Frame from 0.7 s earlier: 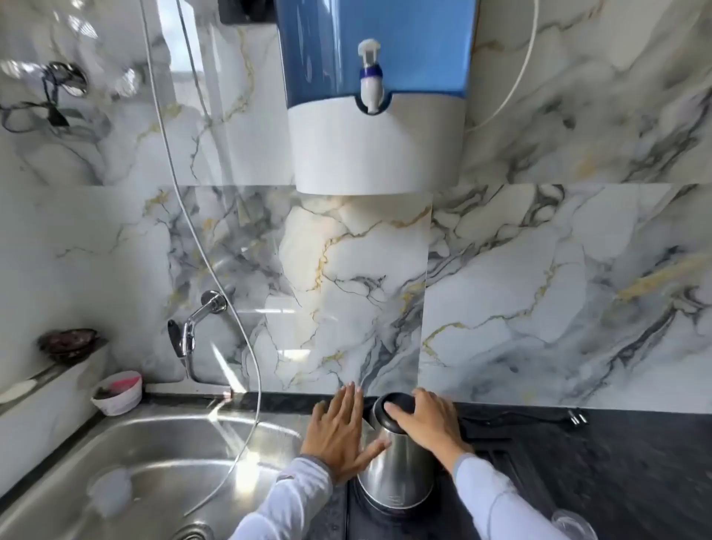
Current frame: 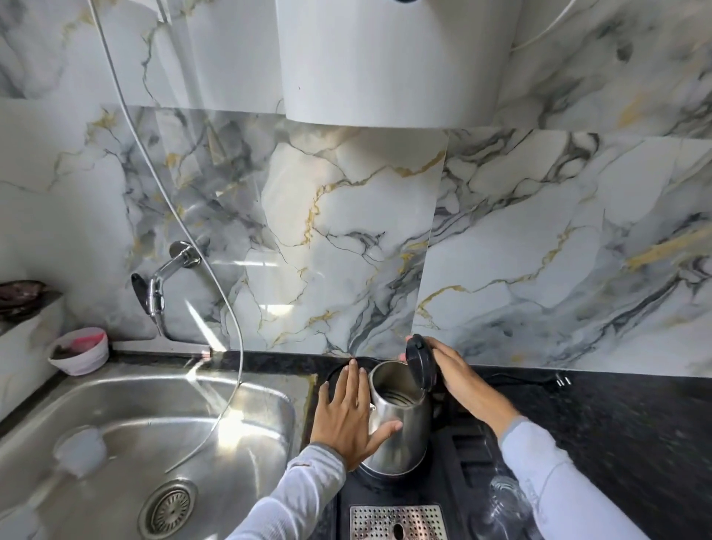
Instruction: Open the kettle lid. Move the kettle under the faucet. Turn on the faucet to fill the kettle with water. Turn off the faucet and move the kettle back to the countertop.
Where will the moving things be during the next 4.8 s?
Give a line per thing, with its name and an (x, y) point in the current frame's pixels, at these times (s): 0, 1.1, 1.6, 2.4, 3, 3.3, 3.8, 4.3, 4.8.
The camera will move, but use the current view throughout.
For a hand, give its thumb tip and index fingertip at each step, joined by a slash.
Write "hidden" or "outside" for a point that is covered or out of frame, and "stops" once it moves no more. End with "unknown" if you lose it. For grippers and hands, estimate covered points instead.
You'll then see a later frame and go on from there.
stainless steel electric kettle: (397, 423) (401, 418) (293, 388) (178, 390) (169, 376) (170, 374) (172, 372) (167, 373) (165, 372)
black hinged kettle lid: (421, 362) (420, 358) (325, 320) (196, 334) (190, 318) (186, 317) stops
left hand: (399, 422)/(361, 368) (400, 419)/(355, 378) (282, 386)/(255, 343) (174, 300)/(150, 311) (154, 309)/(152, 302) (153, 357)/(134, 330) (154, 358)/(136, 332) (143, 322)/(144, 312) (166, 297)/(146, 303)
right hand: (422, 352)/(403, 348) (408, 375)/(425, 373) (304, 340)/(329, 344) (176, 350)/(208, 347) (169, 333)/(201, 332) (166, 332)/(199, 333) (167, 328)/(201, 331) stops

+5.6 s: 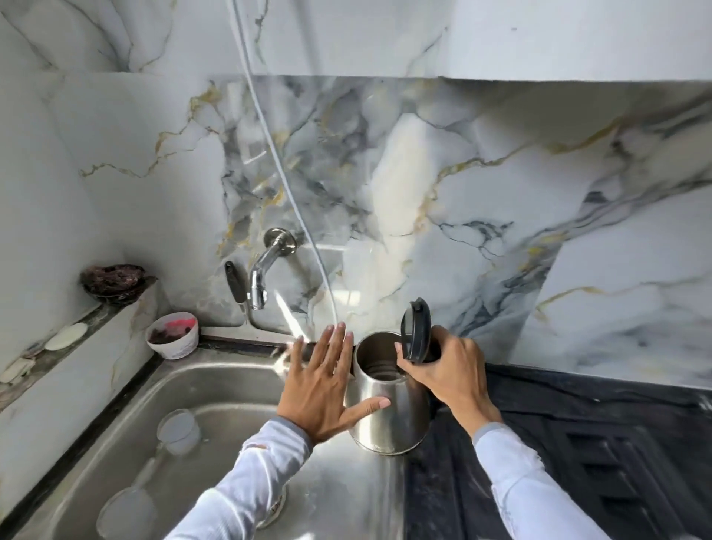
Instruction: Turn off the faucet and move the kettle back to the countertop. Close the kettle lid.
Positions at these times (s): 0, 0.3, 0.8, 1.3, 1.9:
stainless steel electric kettle: (389, 397) (487, 421) (545, 451) (547, 459) (547, 459)
black hinged kettle lid: (417, 331) (519, 352) (589, 386) (561, 409) (557, 409)
left hand: (385, 401)/(346, 339) (495, 425)/(438, 353) (560, 461)/(492, 387) (574, 465)/(509, 367) (565, 453)/(511, 385)
right hand: (397, 352)/(428, 354) (499, 374)/(531, 378) (561, 405)/(589, 411) (591, 426)/(565, 377) (576, 424)/(566, 372)

